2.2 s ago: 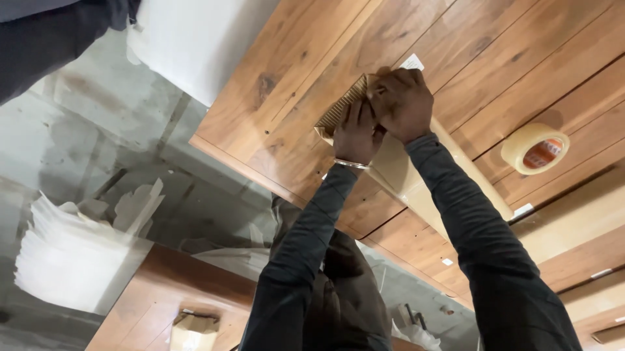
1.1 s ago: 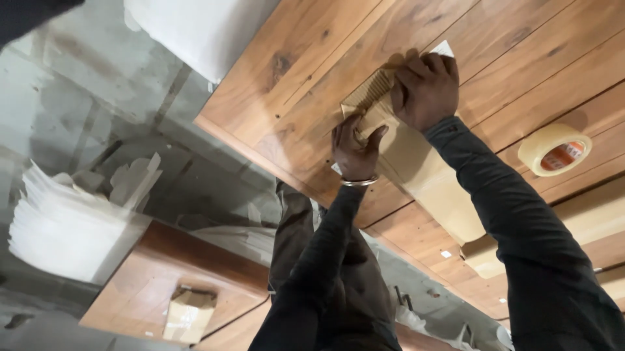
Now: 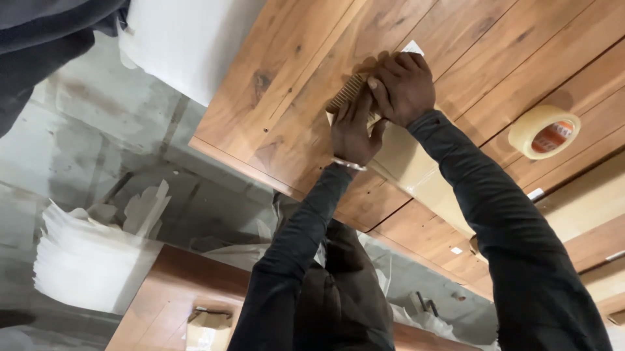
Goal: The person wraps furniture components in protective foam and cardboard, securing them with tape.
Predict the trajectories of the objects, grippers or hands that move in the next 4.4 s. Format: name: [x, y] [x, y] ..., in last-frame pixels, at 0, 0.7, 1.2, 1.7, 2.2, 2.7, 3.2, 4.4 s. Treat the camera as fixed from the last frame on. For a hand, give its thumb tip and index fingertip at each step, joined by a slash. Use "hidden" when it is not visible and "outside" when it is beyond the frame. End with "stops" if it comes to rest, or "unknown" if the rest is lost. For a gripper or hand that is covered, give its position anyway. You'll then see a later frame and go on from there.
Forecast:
long cardboard-wrapped package: [412, 166] [438, 162] [453, 175] [598, 228] outside outside outside outside
left hand: [385, 120]/[368, 88] [396, 126]/[380, 93] [387, 111]/[380, 85] [402, 155]/[398, 135] outside outside outside outside
right hand: [370, 80]/[373, 70] [490, 197]/[504, 203] [502, 213]/[498, 204] outside outside outside outside outside

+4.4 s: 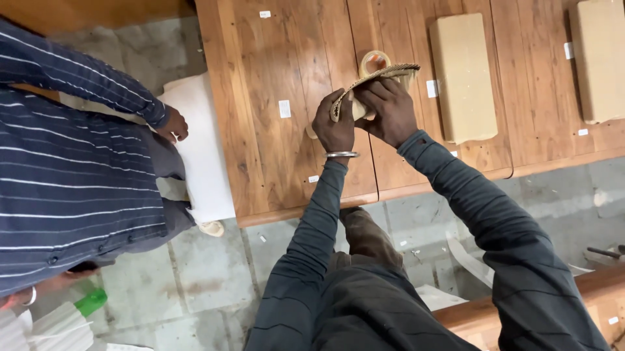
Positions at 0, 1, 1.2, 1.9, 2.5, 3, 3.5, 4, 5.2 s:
long cardboard-wrapped package: [363, 96] [361, 85] [360, 86] [360, 83] [358, 79] [356, 71] [355, 78] [360, 80] [369, 49]
left hand: [347, 97]/[342, 91] [337, 85]/[332, 77] [335, 84]/[323, 75] [325, 83]/[323, 67] [325, 80]/[317, 67] [344, 78]/[331, 68] [329, 71]/[315, 38] [331, 72]/[342, 65] [363, 70]/[364, 56]
right hand: [355, 121]/[357, 91] [385, 66]/[382, 58] [382, 62]/[382, 57] [389, 61]/[399, 53] [383, 49]/[389, 38] [371, 45]/[368, 43] [369, 47]/[363, 39] [384, 56]/[375, 51] [393, 33]/[386, 9]

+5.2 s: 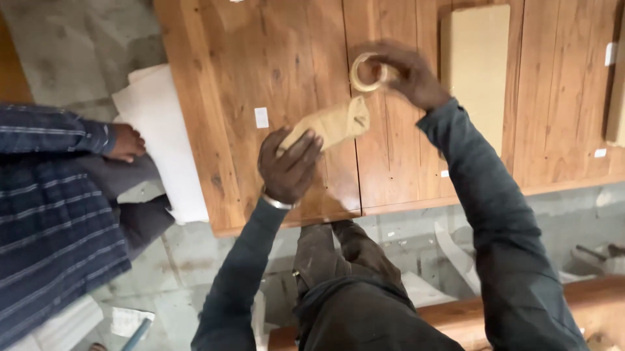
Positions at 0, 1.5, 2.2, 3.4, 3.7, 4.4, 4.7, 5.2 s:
long cardboard-wrapped package: [327, 127] [330, 175] [326, 155] [349, 145] [373, 157] [346, 145] [362, 140] [380, 178]
roll of clear packing tape: [371, 72] [323, 111] [340, 113] [367, 200] [359, 190] [352, 166] [354, 161] hidden
left hand: [320, 150]/[320, 139] [320, 95]/[322, 85] [318, 127]/[321, 124] [328, 160]/[326, 147] [396, 167]/[360, 138] [379, 154]/[338, 131] [363, 135]/[356, 122] [359, 132]/[344, 139]
right hand: [365, 91]/[359, 60] [325, 157]/[325, 125] [359, 143]/[347, 116] [376, 201]/[368, 184] [358, 183]/[370, 165] [346, 158]/[344, 152] [351, 149]/[351, 137] [373, 187]/[371, 177]

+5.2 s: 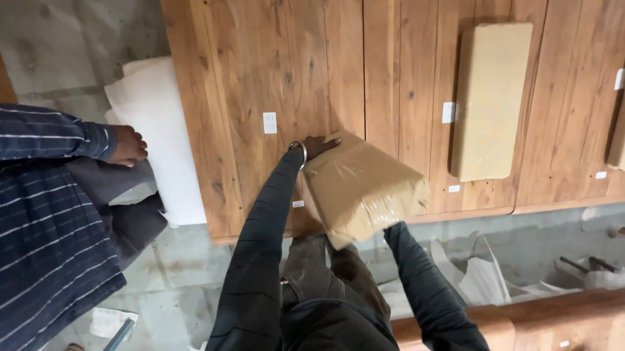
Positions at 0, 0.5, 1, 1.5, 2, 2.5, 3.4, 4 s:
long cardboard-wrapped package: [361, 187] [369, 212] [362, 219] [370, 206] [359, 211] [357, 218] [346, 265] [353, 277]
roll of clear packing tape: hidden hidden hidden hidden hidden hidden [328, 218] [350, 250]
left hand: [340, 140]/[326, 143] [344, 149]/[321, 150] [341, 147]/[321, 145] [340, 140]/[321, 143] [341, 141]/[324, 141] [334, 123]/[319, 105] [345, 276]/[342, 257] [359, 291]/[342, 271]
right hand: [355, 195]/[353, 183] [359, 204]/[358, 191] [399, 232]/[399, 216] [410, 237]/[409, 220] [370, 179]/[370, 166] [379, 165]/[367, 158] [355, 209]/[314, 194] [340, 228]/[341, 225]

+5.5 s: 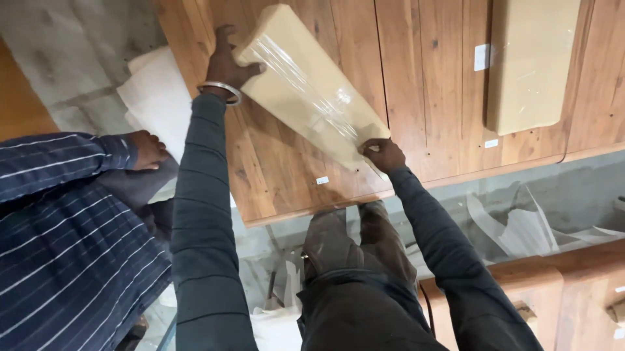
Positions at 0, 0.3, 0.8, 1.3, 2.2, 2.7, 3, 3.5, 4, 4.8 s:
long cardboard-wrapped package: [311, 90] [309, 88] [298, 91] [314, 93] [308, 92] [309, 94] [314, 93] [310, 89] [319, 86] [311, 63]
roll of clear packing tape: [375, 158] [366, 149] [371, 157] [388, 169] [407, 172] [411, 229] [409, 233] [410, 234] [408, 223] [409, 230]
left hand: [264, 64]/[233, 22] [256, 52]/[242, 27] [350, 158]/[350, 122] [369, 157]/[371, 130] [379, 153]/[385, 142] [372, 171]/[382, 157] [364, 164]/[374, 140] [360, 156]/[362, 122] [314, 81]/[265, 66] [340, 88]/[306, 54]
right hand: [359, 149]/[363, 146] [354, 133]/[361, 132] [353, 138]/[360, 134] [381, 160]/[392, 150] [399, 173]/[399, 169] [415, 217]/[414, 214] [410, 220]/[407, 219] [412, 222]/[411, 219] [410, 212]/[407, 209] [410, 217]/[408, 214]

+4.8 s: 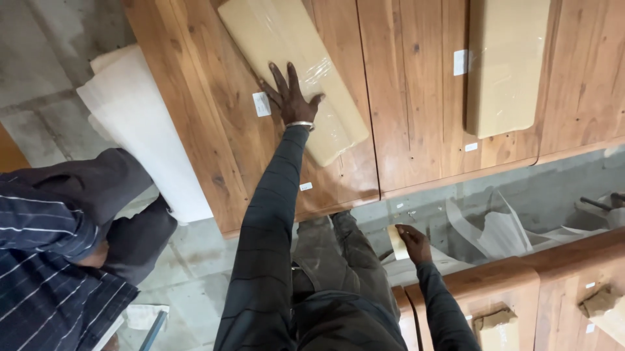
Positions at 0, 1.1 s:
roll of clear packing tape: [398, 242] [399, 255]
left hand: [325, 98]/[289, 64] [362, 186]/[359, 153]

